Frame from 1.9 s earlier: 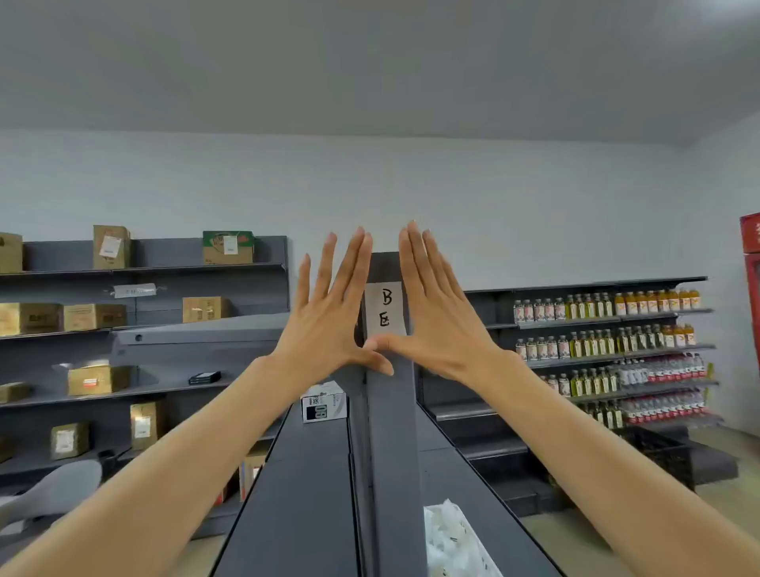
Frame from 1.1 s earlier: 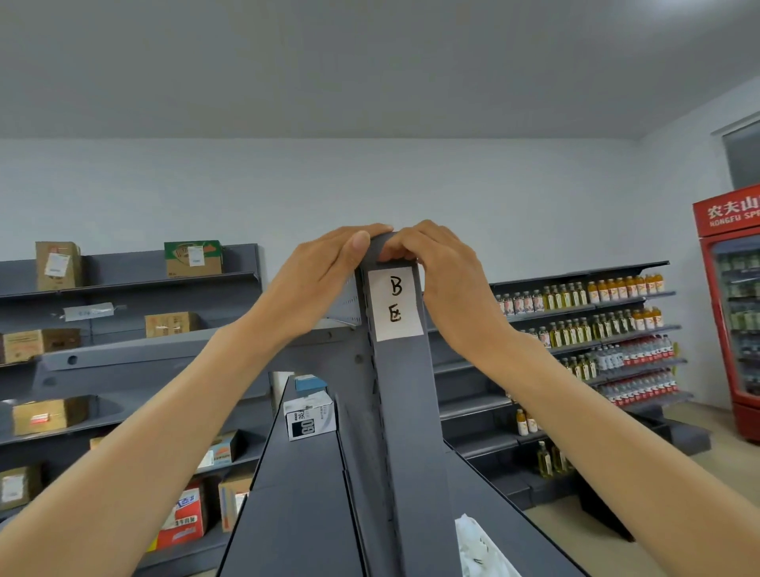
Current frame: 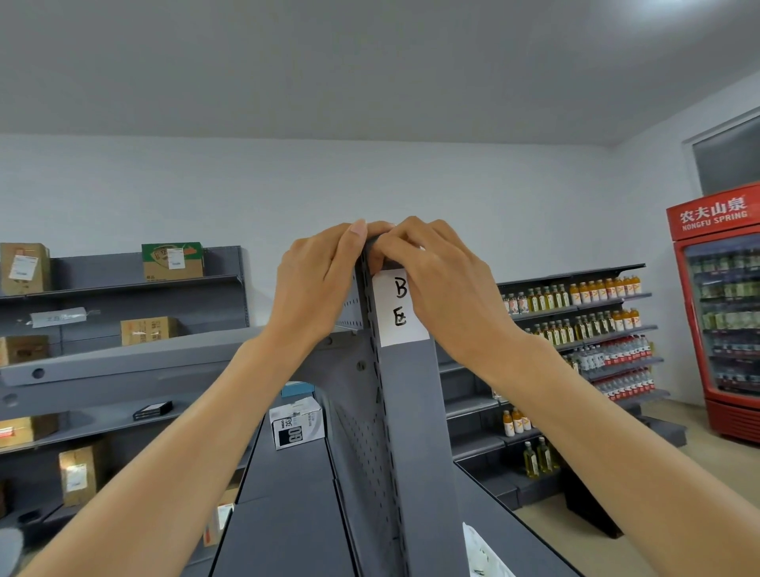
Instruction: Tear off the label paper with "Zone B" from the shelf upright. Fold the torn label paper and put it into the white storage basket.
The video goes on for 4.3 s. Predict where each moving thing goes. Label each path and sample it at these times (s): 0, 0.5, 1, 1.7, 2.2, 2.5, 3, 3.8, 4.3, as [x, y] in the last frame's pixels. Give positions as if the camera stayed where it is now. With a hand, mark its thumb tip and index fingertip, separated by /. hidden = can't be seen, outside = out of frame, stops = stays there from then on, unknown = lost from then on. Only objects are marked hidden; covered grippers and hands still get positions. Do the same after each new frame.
white label marked B区: [400, 306] [400, 306] [401, 307] [416, 299] [441, 307] [453, 312] [454, 293] [483, 291] [486, 298]
left hand: [353, 216]/[387, 227] [351, 217]/[380, 249] [350, 217]/[389, 229] [351, 221]/[390, 232] [436, 303]/[424, 269] [437, 304]/[439, 288] [442, 294]/[446, 275] [464, 296]/[474, 288] [465, 293]/[497, 286]
right hand: [417, 274]/[377, 256] [382, 271]/[376, 257] [383, 268]/[392, 268] [397, 246]/[403, 251] [414, 263]/[421, 269] [459, 259]/[440, 259] [456, 320]/[451, 278] [481, 286]/[491, 280] [481, 302]/[481, 277]

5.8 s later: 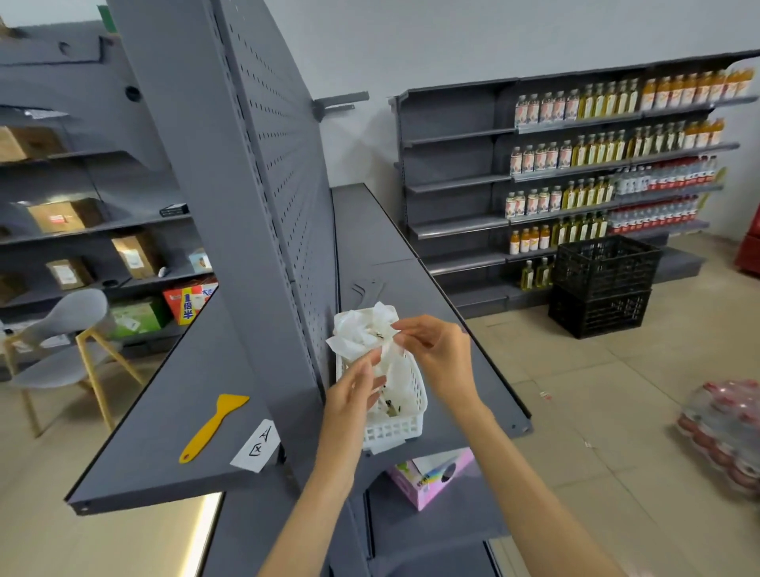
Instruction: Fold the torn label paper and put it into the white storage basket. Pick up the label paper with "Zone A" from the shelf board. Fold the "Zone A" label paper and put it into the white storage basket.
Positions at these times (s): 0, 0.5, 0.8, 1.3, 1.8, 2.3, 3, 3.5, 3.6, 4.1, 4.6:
white label marked B区: [389, 337] [386, 348] [384, 354] [381, 364] stops
white label marked A区: [255, 446] [255, 446] [253, 445] [268, 445] [259, 441] [190, 426] [154, 435] [158, 440] [158, 442] [162, 449] [160, 457]
left hand: [371, 361]/[389, 348] [261, 450]/[288, 444] [237, 433]/[255, 429] [263, 434]/[263, 414] [257, 431]/[248, 418] [188, 407]/[187, 415] [175, 398]/[168, 406] [179, 404]/[173, 412] [180, 405]/[173, 414] [182, 412]/[173, 420] [180, 420]/[175, 426]
right hand: [398, 338]/[395, 331] [374, 333]/[361, 334] [291, 333]/[284, 363] [230, 367]/[196, 369] [237, 374]/[202, 368] [193, 400]/[192, 397] [174, 399]/[175, 411] [176, 402]/[176, 415] [177, 403]/[177, 416] [182, 412]/[182, 420] [179, 419]/[179, 429]

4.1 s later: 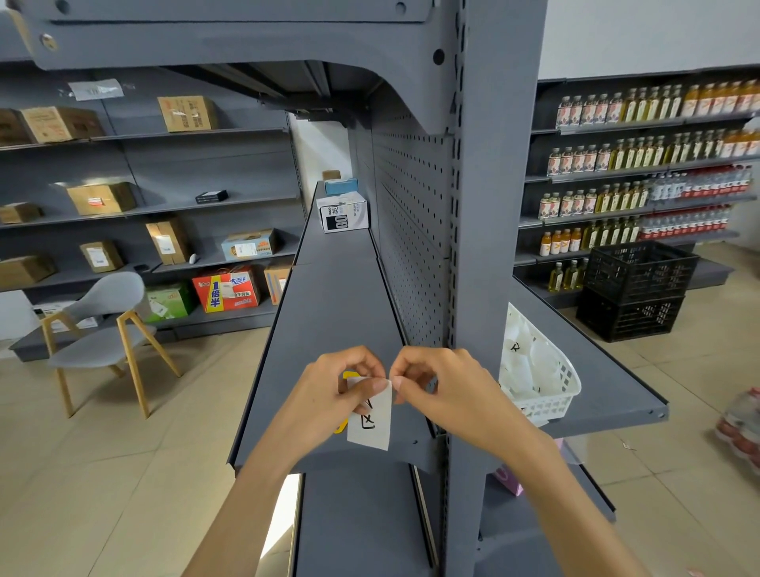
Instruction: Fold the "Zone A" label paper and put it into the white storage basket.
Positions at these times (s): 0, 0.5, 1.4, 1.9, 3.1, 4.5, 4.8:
white label marked A区: [369, 413] [369, 421] [379, 423] [438, 423] [586, 420] [608, 409] [600, 376]
left hand: [383, 378]/[383, 385] [383, 385]/[383, 391] [391, 391]/[380, 380] [433, 387]/[430, 398] [552, 381]/[562, 400] [576, 379]/[585, 392] [574, 367]/[583, 382]
right hand: [395, 377]/[395, 385] [394, 384]/[394, 392] [397, 387]/[398, 399] [437, 380]/[436, 393] [566, 383]/[571, 394] [583, 378]/[586, 390] [594, 373]/[597, 386]

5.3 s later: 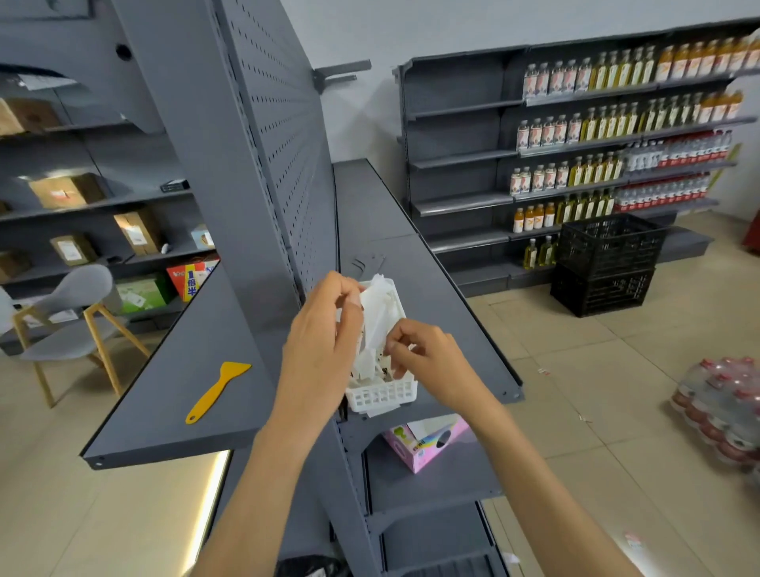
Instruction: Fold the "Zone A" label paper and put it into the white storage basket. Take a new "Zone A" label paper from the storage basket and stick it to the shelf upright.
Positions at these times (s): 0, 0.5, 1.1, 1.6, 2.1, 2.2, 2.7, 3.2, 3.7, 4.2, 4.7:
white label marked A区: [376, 314] [365, 294] [317, 297] [307, 290] [308, 266] [316, 279] [310, 258] [223, 144] outside outside outside
white label backing paper: [372, 359] [383, 343] [371, 288] hidden hidden hidden hidden hidden hidden hidden hidden
left hand: [353, 294]/[362, 308] [328, 271]/[338, 287] [272, 274]/[286, 289] [268, 267]/[282, 282] [293, 252]/[310, 256] [300, 247]/[318, 249] [280, 225]/[294, 195] [176, 94]/[194, 70] outside outside outside
right hand: [394, 348]/[388, 358] [395, 344]/[389, 354] [380, 283]/[373, 291] [368, 242]/[363, 251] [299, 282]/[307, 236] [315, 269]/[316, 235] [330, 235]/[321, 215] [252, 78]/[257, 97] outside outside outside

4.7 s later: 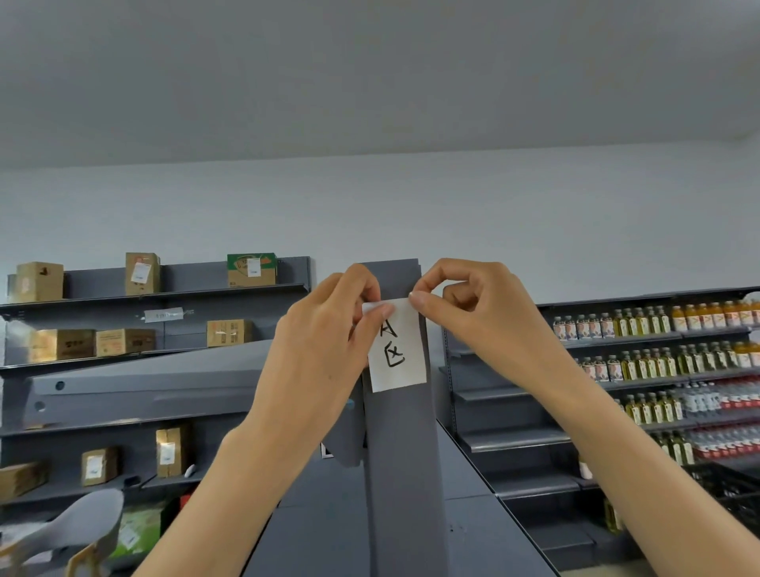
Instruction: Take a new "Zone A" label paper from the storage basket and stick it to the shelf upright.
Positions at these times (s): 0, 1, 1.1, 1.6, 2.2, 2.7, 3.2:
left hand: [389, 300]/[372, 303] [388, 303]/[370, 300] [389, 306]/[370, 300] [408, 356]/[377, 315] [394, 369]/[375, 302] [388, 369]/[367, 301] [378, 374]/[358, 305]
right hand: [412, 292]/[420, 307] [426, 282]/[417, 305] [426, 284]/[420, 307] [392, 343]/[434, 314] [380, 385]/[394, 297] [400, 354]/[423, 284] [420, 356]/[423, 288]

